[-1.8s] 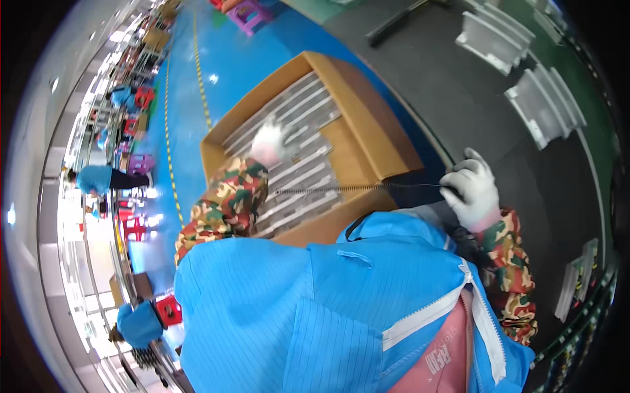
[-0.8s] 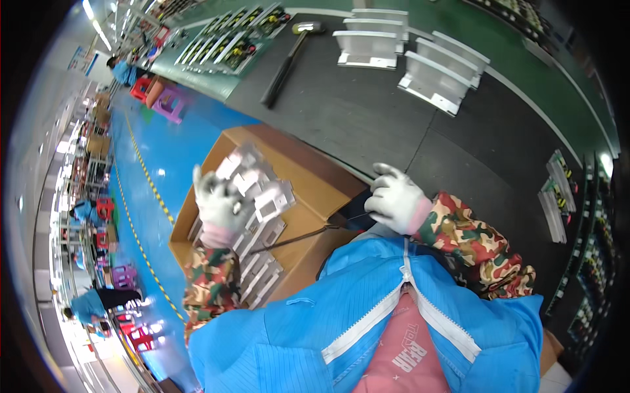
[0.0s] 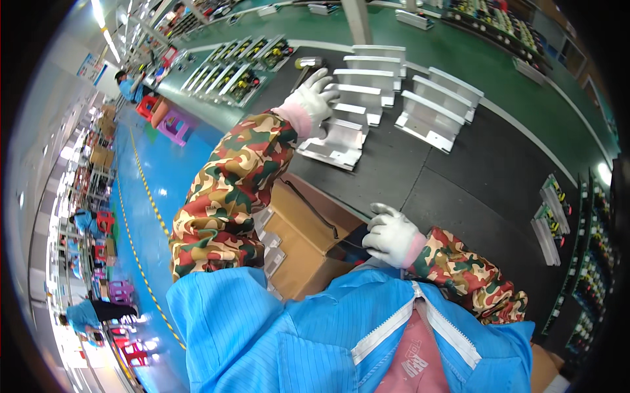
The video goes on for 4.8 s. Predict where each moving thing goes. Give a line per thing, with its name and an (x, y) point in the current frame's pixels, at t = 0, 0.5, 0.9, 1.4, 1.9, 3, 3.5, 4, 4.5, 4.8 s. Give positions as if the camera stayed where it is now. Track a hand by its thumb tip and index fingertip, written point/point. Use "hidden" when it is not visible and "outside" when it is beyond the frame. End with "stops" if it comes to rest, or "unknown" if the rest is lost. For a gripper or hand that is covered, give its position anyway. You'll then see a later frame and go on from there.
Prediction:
bunch of aluminum housings: hidden (260, 310) (267, 304) (257, 282) (378, 158) hidden hidden hidden hidden hidden
aluminum housing: hidden hidden hidden hidden hidden (460, 250) (483, 233) stops
green circuit board: hidden hidden hidden hidden hidden hidden (579, 330) (573, 299) (504, 273) (504, 271)
left hand: (323, 129)/(324, 113) (239, 265)/(234, 248) (272, 325)/(267, 303) (263, 293)/(258, 285) (341, 167)/(335, 158) (456, 233)/(470, 222) (468, 234)/(480, 199) (475, 225)/(479, 205) stops
right hand: (371, 254)/(367, 247) (378, 243)/(374, 240) (382, 247)/(376, 243) (377, 251)/(373, 246) (380, 252)/(377, 243) (539, 221)/(555, 195) (579, 323)/(581, 326) (571, 316)/(575, 313) (497, 280)/(508, 278) (496, 279)/(507, 275)

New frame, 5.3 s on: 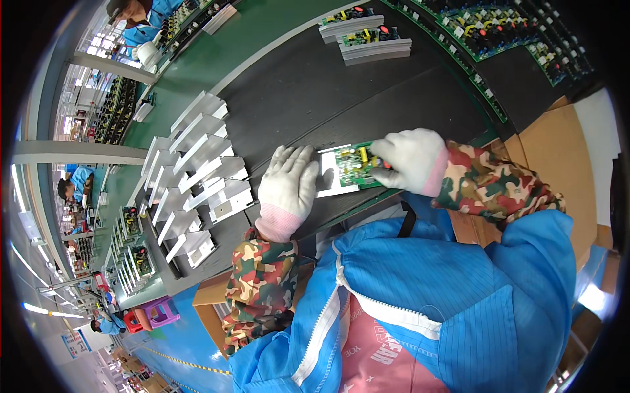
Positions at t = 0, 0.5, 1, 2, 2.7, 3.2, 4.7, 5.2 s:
aluminum housing: (325, 173) (320, 174) (334, 176) (337, 173) (376, 77) (381, 71) stops
aluminum housing: (224, 198) (224, 198) (224, 198) (224, 198) (224, 198) (295, 195) (309, 179) (321, 176)
green circuit board: (362, 165) (345, 165) (337, 167) (339, 165) (373, 69) (376, 60) stops
green circuit board: hidden hidden hidden hidden hidden (468, 34) (366, 170) (342, 169)
left hand: (310, 165)/(307, 149) (261, 165)/(285, 145) (266, 167)/(299, 139) (329, 199)/(321, 183) (227, 209)/(198, 181) (282, 178)/(280, 160) (316, 176)/(307, 154) (314, 171)/(305, 147)
right hand: (377, 174)/(382, 156) (365, 186)/(359, 142) (362, 143)/(346, 108) (367, 192)/(368, 175) (400, 84)/(380, 56) (464, 34)/(474, 30) (382, 180)/(381, 161) (357, 182)/(360, 160)

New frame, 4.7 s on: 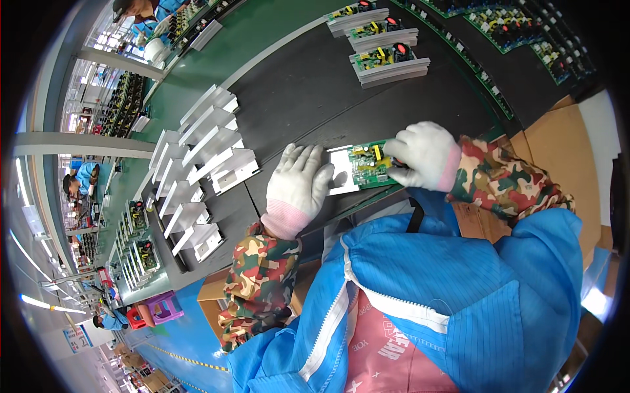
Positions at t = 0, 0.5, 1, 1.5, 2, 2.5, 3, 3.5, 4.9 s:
aluminum housing: (320, 172) (333, 170) (317, 173) (327, 177) (329, 177) (343, 175) (394, 122) (413, 95) (413, 95)
aluminum housing: (230, 169) (230, 169) (230, 169) (230, 169) (230, 169) (230, 169) (230, 169) (268, 187) (308, 181)
green circuit board: (376, 164) (353, 164) (354, 163) (331, 168) (331, 169) (342, 163) (391, 117) (407, 86) (407, 86)
green circuit board: hidden hidden hidden hidden hidden hidden hidden (495, 24) (366, 168)
left hand: (327, 169)/(318, 147) (325, 164)/(316, 140) (236, 165)/(284, 145) (257, 173)/(296, 139) (317, 195)/(296, 163) (342, 197)/(330, 180) (249, 176)/(216, 147) (249, 175)/(249, 161) (312, 177)/(302, 158)
right hand: (392, 174)/(391, 155) (368, 175)/(370, 154) (373, 184)/(362, 135) (352, 143)/(341, 108) (369, 180)/(371, 135) (366, 186)/(365, 166) (426, 128)/(406, 101) (485, 34)/(486, 12) (381, 176)/(382, 160)

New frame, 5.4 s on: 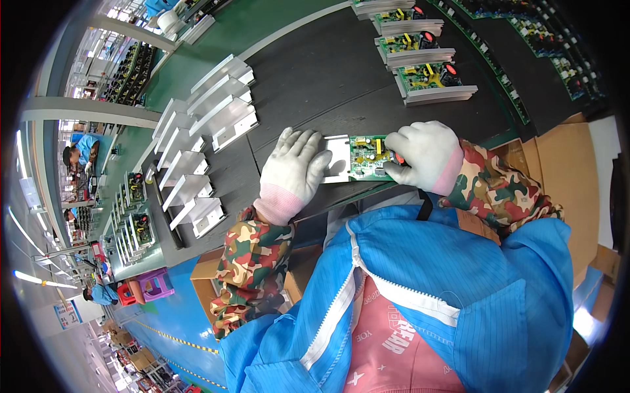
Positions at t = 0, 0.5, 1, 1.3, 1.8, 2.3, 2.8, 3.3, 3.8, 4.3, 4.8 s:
aluminum housing: (318, 162) (316, 163) (322, 162) (315, 163) (330, 163) (335, 164) (341, 165) (335, 164) (340, 24) (325, 20) (325, 20)
aluminum housing: (230, 125) (230, 125) (230, 125) (230, 125) (230, 125) (230, 125) (230, 125) (230, 125) (230, 125) (239, 129) (308, 145)
green circuit board: (378, 157) (374, 158) (347, 158) (338, 159) (346, 157) (328, 160) (337, 159) (334, 157) (336, 15) (322, 10) (322, 10)
green circuit board: hidden hidden hidden hidden hidden hidden hidden hidden hidden outside (387, 38)
right hand: (392, 166)/(396, 150) (389, 167)/(389, 150) (358, 167)/(363, 150) (360, 171)/(356, 135) (363, 147)/(357, 103) (367, 168)/(375, 108) (369, 183)/(375, 146) (365, 175)/(358, 151) (347, 31)/(339, 27) (456, 7)/outside (416, 47)/(417, 29)

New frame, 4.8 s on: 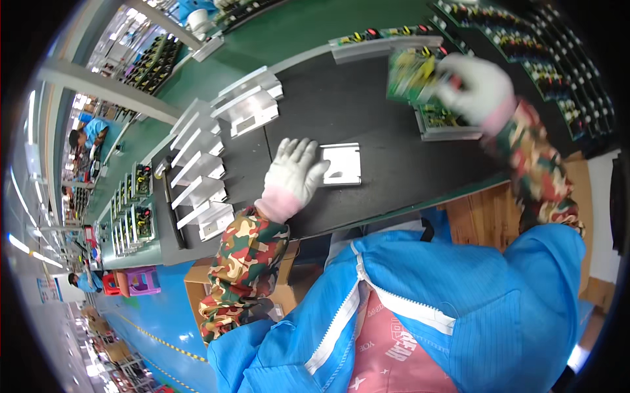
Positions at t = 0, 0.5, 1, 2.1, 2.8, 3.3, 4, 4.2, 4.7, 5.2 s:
aluminum housing: (330, 165) (331, 169) (331, 171) (345, 177) (350, 176) (365, 164) (357, 121) (355, 111) (374, 89) (374, 89)
aluminum housing: (249, 112) (249, 112) (249, 112) (249, 112) (249, 112) (249, 112) (249, 112) (249, 112) (252, 120) (307, 164)
green circuit board: (417, 77) (385, 173) (384, 175) (362, 172) (350, 169) (362, 155) (354, 113) (352, 103) (371, 80) (371, 80)
left hand: (326, 168)/(314, 143) (321, 166)/(316, 146) (322, 166)/(315, 147) (281, 158)/(315, 141) (320, 178)/(321, 175) (354, 179)/(349, 164) (338, 174)/(326, 155) (267, 127)/(245, 101) (246, 115)/(241, 98) (307, 168)/(295, 134)
right hand: (442, 89)/(445, 72) (394, 184)/(403, 169) (391, 186)/(401, 170) (377, 161)/(377, 122) (371, 178)/(373, 139) (385, 179)/(393, 161) (368, 174)/(345, 151) (377, 112)/(365, 102) (461, 58)/(458, 30) (492, 40)/(503, 41)

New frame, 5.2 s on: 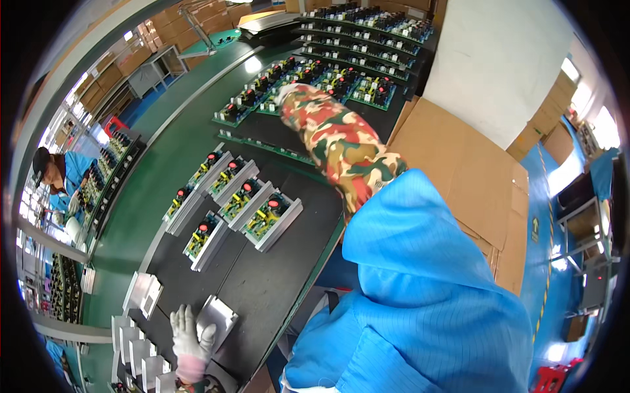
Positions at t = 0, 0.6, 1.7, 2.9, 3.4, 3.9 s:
aluminum housing: (212, 326) (225, 325) (225, 327) (242, 291) (238, 323) (233, 326)
green circuit board: (278, 100) (258, 293) (257, 301) (248, 276) (235, 316) (232, 319)
left hand: (215, 328)/(191, 309) (226, 324)/(214, 312) (228, 323)/(214, 310) (209, 291)/(204, 282) (199, 330)/(198, 316) (226, 339)/(198, 329)
right hand: (271, 104)/(281, 94) (273, 286)/(262, 274) (272, 297)/(263, 286) (245, 248)/(231, 236) (239, 281)/(224, 263) (246, 311)/(230, 274)

